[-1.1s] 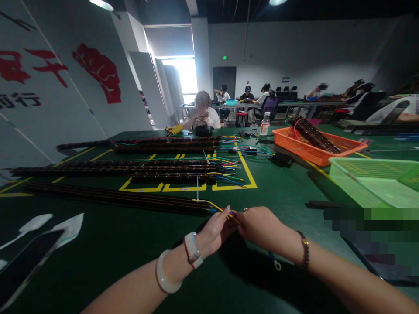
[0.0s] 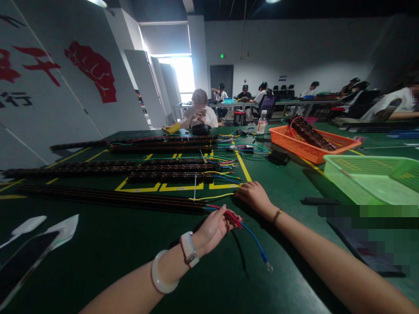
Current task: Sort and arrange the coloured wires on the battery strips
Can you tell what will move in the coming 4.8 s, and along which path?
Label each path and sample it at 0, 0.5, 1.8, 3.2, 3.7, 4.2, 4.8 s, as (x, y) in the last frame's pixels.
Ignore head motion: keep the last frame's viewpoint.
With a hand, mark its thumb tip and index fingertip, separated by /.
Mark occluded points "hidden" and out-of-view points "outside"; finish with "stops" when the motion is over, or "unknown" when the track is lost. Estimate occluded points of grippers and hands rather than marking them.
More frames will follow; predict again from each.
red wire: (230, 213) (229, 209) (223, 199) (227, 202) (227, 202) (227, 202) (221, 202)
blue wire with ring terminal: (252, 235) (252, 227) (240, 238) (255, 220) (243, 214) (247, 222) (250, 226)
left hand: (228, 206)/(233, 213) (226, 202)/(235, 208) (225, 204)/(230, 212) (232, 207)/(239, 219) (236, 210)/(238, 223) stops
right hand: (236, 195)/(239, 195) (237, 200)/(237, 195) (235, 200)/(241, 204) (239, 211)/(252, 222) (241, 214)/(255, 222) (246, 188)/(246, 195) (230, 205)/(231, 208)

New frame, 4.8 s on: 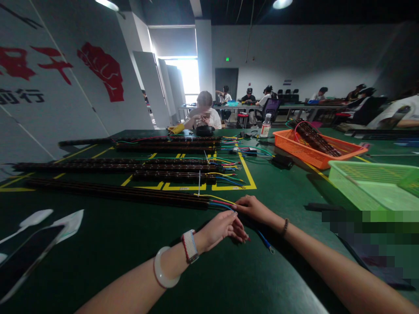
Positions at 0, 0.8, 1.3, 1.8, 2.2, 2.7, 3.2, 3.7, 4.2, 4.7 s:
yellow wire: (223, 200) (215, 199) (214, 200) (218, 203) (217, 203) (217, 201) (222, 196) stops
red wire: (224, 203) (217, 203) (224, 207) (232, 212) (232, 210) (231, 214) (233, 215) (233, 215) (232, 213) (232, 210)
blue wire with ring terminal: (253, 229) (214, 206) (213, 206) (234, 212) (236, 212) (253, 242) (251, 231) (251, 230) (252, 230) (255, 243)
left hand: (239, 213)/(241, 226) (229, 202)/(241, 211) (230, 205)/(230, 208) (231, 206)/(238, 210) (231, 206)/(238, 209) (228, 201)/(235, 211) (232, 204)/(236, 210) stops
right hand: (233, 207)/(234, 210) (234, 209)/(237, 212) (233, 219)/(230, 214) (238, 224)/(241, 221) (239, 226)/(240, 224) (240, 219)/(243, 222) (246, 197)/(248, 197) (243, 196)/(246, 196) (246, 220)/(248, 214) (239, 226)/(245, 224)

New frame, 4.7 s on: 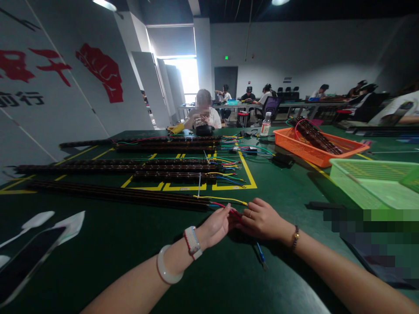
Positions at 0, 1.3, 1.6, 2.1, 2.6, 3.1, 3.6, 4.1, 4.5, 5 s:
red wire: (232, 210) (227, 201) (227, 202) (231, 203) (231, 203) (231, 203) (231, 203) (224, 203) (223, 203) (218, 203)
blue wire with ring terminal: (256, 242) (248, 233) (250, 233) (255, 230) (255, 224) (244, 216) (251, 224) (254, 227) (254, 232) (215, 205)
left hand: (232, 204)/(236, 211) (232, 205)/(237, 209) (232, 205)/(237, 208) (231, 203)/(237, 209) (234, 207)/(240, 219) (236, 209)/(239, 220) (236, 209)/(239, 220) (236, 209)/(239, 218) (235, 209)/(238, 219) (231, 205)/(238, 209)
right hand: (239, 226)/(246, 223) (240, 203)/(247, 206) (242, 203)/(251, 213) (241, 221)/(252, 232) (242, 217)/(258, 228) (244, 217)/(259, 225) (247, 196)/(243, 193) (235, 208)/(236, 211) (234, 214)/(236, 217) (237, 209)/(237, 211)

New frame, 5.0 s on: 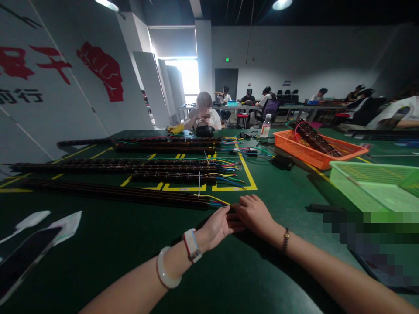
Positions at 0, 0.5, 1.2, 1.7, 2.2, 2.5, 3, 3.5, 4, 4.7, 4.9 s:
yellow wire: (217, 200) (216, 201) (219, 203) (218, 203) (222, 197) (222, 195) (223, 197) stops
red wire: (219, 204) (216, 204) (232, 211) (232, 212) (232, 213) (233, 215) (234, 215) (233, 212) (231, 205) (227, 201) (228, 201)
blue wire with ring terminal: (215, 207) (213, 207) (236, 213) (235, 214) (250, 235) (249, 232) (251, 230) (254, 248) (252, 234) (242, 237) (242, 237)
right hand: (237, 210)/(237, 212) (236, 220)/(229, 212) (238, 232)/(240, 225) (239, 230)/(238, 224) (250, 205)/(252, 206) (248, 196)/(251, 197) (244, 201)/(245, 199) (243, 246)/(246, 228) (243, 211)/(248, 213) (241, 205)/(247, 208) (243, 207)/(249, 208)

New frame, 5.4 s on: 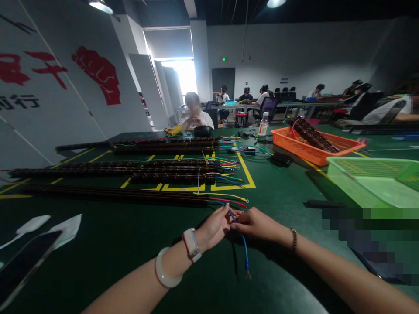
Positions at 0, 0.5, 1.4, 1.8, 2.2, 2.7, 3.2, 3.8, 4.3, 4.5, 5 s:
yellow wire: (225, 194) (225, 194) (225, 194) (225, 194) (225, 194) (225, 194) (221, 198) (222, 200) (219, 198) (217, 197) (214, 191)
red wire: (229, 201) (229, 201) (229, 201) (229, 201) (229, 201) (229, 201) (225, 202) (223, 203) (219, 202) (217, 201) hidden
blue wire with ring terminal: (244, 238) (256, 230) (251, 230) (251, 230) (251, 230) (251, 230) (251, 230) (253, 234) (216, 206) (215, 204) (214, 195)
left hand: (231, 203)/(238, 211) (235, 208)/(238, 219) (238, 211)/(238, 221) (238, 212)/(238, 221) (238, 212)/(238, 222) (238, 212)/(239, 224) (239, 212)/(240, 222) (238, 211)/(241, 220) (233, 204)/(244, 215) (234, 204)/(243, 211) (232, 200)/(236, 202)
right hand: (233, 227)/(241, 236) (241, 212)/(251, 223) (254, 188)/(261, 204) (258, 183)/(260, 194) (256, 184)/(259, 195) (251, 188)/(252, 197) (237, 199)/(235, 201) (234, 209)/(236, 212) (233, 205)/(238, 211) (233, 206)/(236, 209) (236, 211)/(232, 208)

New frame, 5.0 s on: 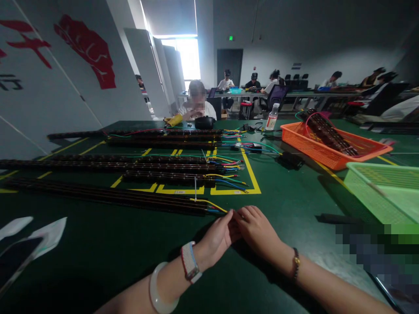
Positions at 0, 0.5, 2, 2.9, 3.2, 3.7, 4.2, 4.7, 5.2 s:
yellow wire: (213, 204) (212, 203) (215, 206) (220, 199) (220, 199) (220, 199) stops
blue wire with ring terminal: (213, 211) (212, 206) (233, 216) (252, 234) (253, 232) (254, 227) (256, 231) (268, 256) (249, 241)
right hand: (238, 223)/(234, 219) (241, 229)/(232, 221) (246, 231)/(239, 226) (250, 203)/(248, 203) (249, 199)/(247, 200) (247, 200)/(245, 199) (255, 209)/(255, 211) (242, 226)/(249, 230) (245, 212)/(249, 218)

